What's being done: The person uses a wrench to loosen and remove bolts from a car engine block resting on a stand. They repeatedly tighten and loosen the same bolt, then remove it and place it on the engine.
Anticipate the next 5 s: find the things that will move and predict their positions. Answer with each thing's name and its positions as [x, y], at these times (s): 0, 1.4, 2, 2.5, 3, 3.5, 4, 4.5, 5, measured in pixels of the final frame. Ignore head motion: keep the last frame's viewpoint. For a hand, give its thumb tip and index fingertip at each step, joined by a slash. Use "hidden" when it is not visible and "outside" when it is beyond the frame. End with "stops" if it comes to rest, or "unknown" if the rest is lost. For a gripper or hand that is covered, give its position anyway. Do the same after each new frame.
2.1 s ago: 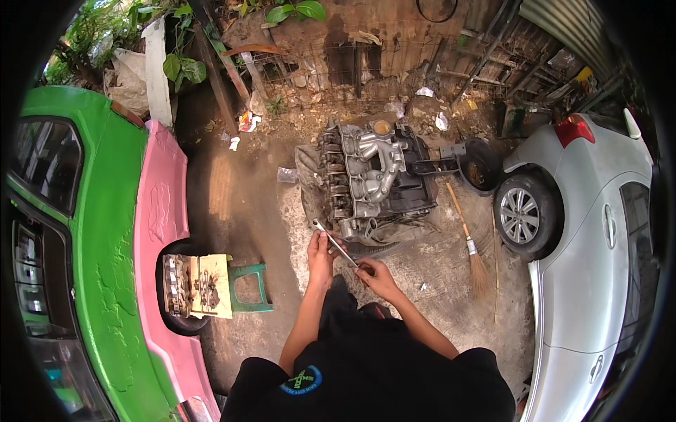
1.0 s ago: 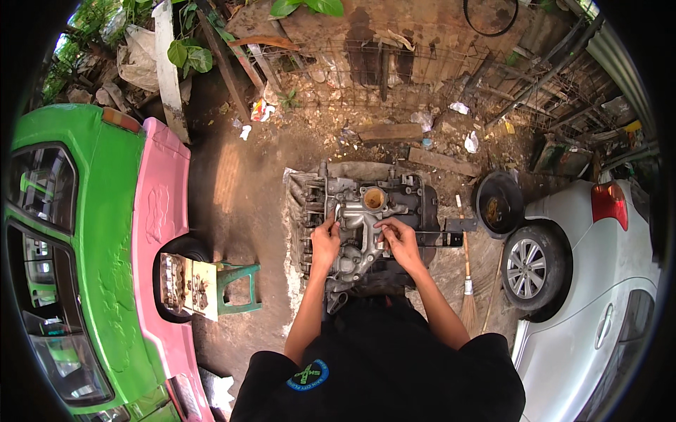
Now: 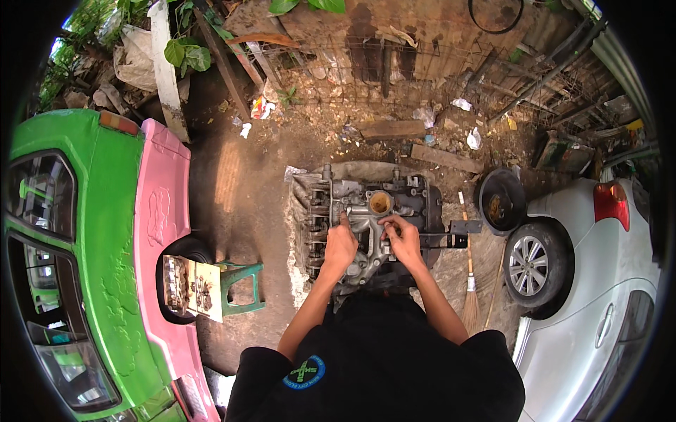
silver metal wrench: [343, 219] [349, 224] [349, 224] [349, 226] hidden hidden hidden [349, 231] [329, 243]
left hand: [347, 229]/[343, 213] [353, 249]/[346, 253] [356, 250]/[348, 255] [364, 247]/[359, 246] [357, 241]/[354, 216] [353, 227]/[363, 196] [350, 223]/[353, 193] [318, 227]/[312, 214] [305, 240]/[310, 231]
right hand: [388, 224]/[381, 222] [388, 231]/[382, 229] [388, 232]/[383, 231] [386, 234]/[382, 231] [384, 232]/[381, 230] [385, 232]/[381, 231] [385, 231]/[381, 230] [352, 248]/[351, 241] [327, 281]/[327, 272]

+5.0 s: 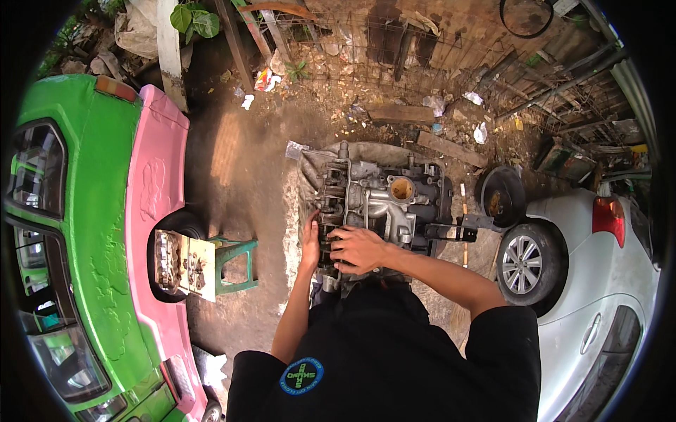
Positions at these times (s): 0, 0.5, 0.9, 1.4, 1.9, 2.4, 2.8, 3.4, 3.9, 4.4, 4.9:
silver metal wrench: [340, 226] hidden hidden hidden hidden hidden hidden hidden [355, 195] [366, 218] [370, 215]
left hand: [313, 221]/[317, 211] [315, 219]/[319, 210] [315, 219]/[320, 210] [313, 218]/[318, 210] [314, 216]/[316, 209] [313, 217]/[317, 209] [316, 218]/[317, 209] [366, 204]/[357, 207] [357, 189]/[355, 200] [361, 194]/[362, 210] [359, 197]/[366, 211]
right hand: [336, 266]/[336, 256] [342, 269]/[344, 259] [339, 266]/[349, 258] [329, 264]/[341, 256] [329, 264]/[342, 255] [328, 264]/[342, 256] [325, 256]/[332, 251] [398, 207]/[394, 208] [398, 209]/[393, 210] [372, 234]/[376, 218] [376, 231]/[372, 215]

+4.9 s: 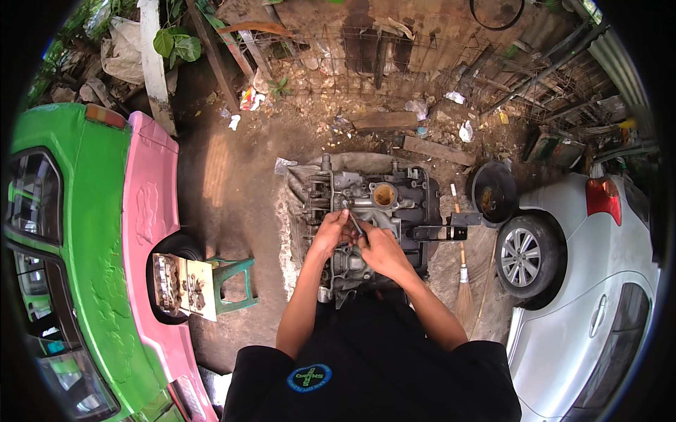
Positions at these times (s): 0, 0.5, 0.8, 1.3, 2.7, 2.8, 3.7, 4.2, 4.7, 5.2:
left hand: [345, 207]/[353, 220] [361, 206]/[364, 225] [337, 200]/[332, 195] [337, 212]/[333, 197] [353, 211]/[353, 199] [351, 210]/[352, 200] [355, 212]/[354, 199] [353, 212]/[355, 198] [366, 225]/[370, 218] [373, 224]/[371, 219]
right hand: [362, 239]/[357, 223] [373, 228]/[375, 228] [362, 226]/[373, 235] [364, 236]/[374, 247] [390, 225]/[374, 229] [403, 232]/[381, 238] [421, 221]/[392, 239] [389, 224]/[376, 240] [391, 223]/[378, 242] [396, 217]/[381, 240]

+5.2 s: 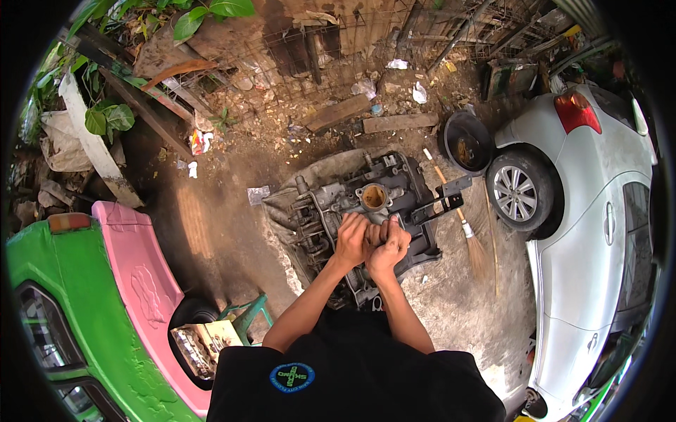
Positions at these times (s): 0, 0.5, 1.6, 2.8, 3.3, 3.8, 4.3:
silver metal wrench: hidden hidden [363, 240] [361, 235] [355, 230] [375, 238] [385, 238]
left hand: [372, 229]/[368, 225] [370, 225]/[364, 223] [360, 238]/[363, 224] [318, 241]/[302, 231] [317, 239]/[302, 228] [360, 242]/[365, 228] [385, 218]/[381, 229]
right hand: [393, 216]/[387, 244] [385, 202]/[383, 231] [376, 253]/[369, 244] [360, 247]/[364, 250] [358, 243]/[365, 250] [385, 211]/[379, 230] [384, 210]/[384, 199]

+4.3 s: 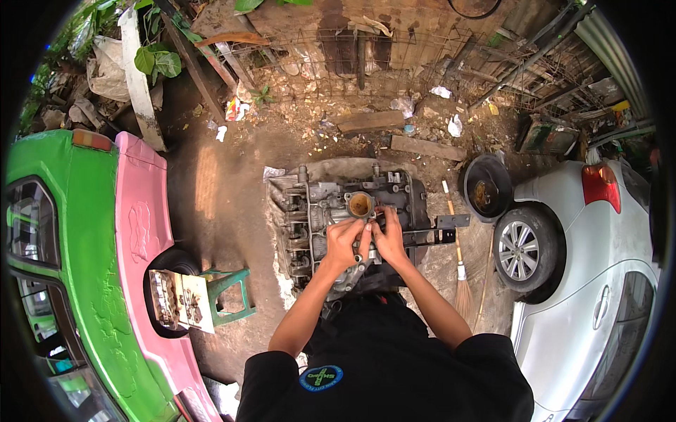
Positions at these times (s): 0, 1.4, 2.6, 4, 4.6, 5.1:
silver metal wrench: [360, 245] [359, 242] [354, 243] [340, 228] [366, 254] [314, 259]
left hand: [366, 227]/[360, 236] [357, 218]/[358, 232] [350, 242]/[354, 231] [318, 238]/[304, 222] [320, 248]/[314, 235] [310, 239]/[316, 249]
right hand: [374, 222]/[377, 212] [369, 191]/[358, 198] [389, 207]/[384, 198] [335, 229]/[351, 238] [367, 252]/[359, 264] [321, 268]/[318, 268]

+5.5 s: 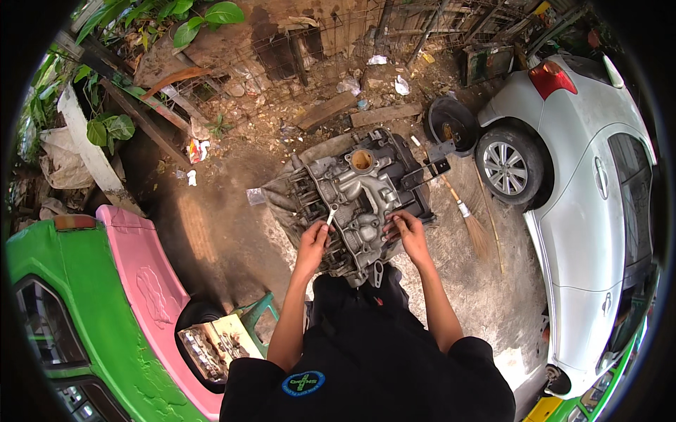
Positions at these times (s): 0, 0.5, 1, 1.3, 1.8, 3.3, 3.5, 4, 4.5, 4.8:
silver metal wrench: [328, 222] [348, 262] [359, 290] [371, 280] [370, 268] [373, 270] [374, 270] [371, 272] [376, 273] [377, 276]
left hand: [326, 225]/[334, 232] [346, 270]/[352, 267] [365, 295]/[365, 289] [348, 287]/[347, 280] [356, 274]/[355, 267] [357, 275]/[353, 270] stops
right hand: [395, 216]/[385, 219] [373, 255]/[367, 255] [378, 299]/[377, 299] [386, 284]/[387, 277] [387, 266]/[394, 260] [391, 274]/[393, 271] [390, 271]/[392, 266] [388, 275]/[389, 269] [381, 271]/[383, 277] [375, 274]/[371, 280]

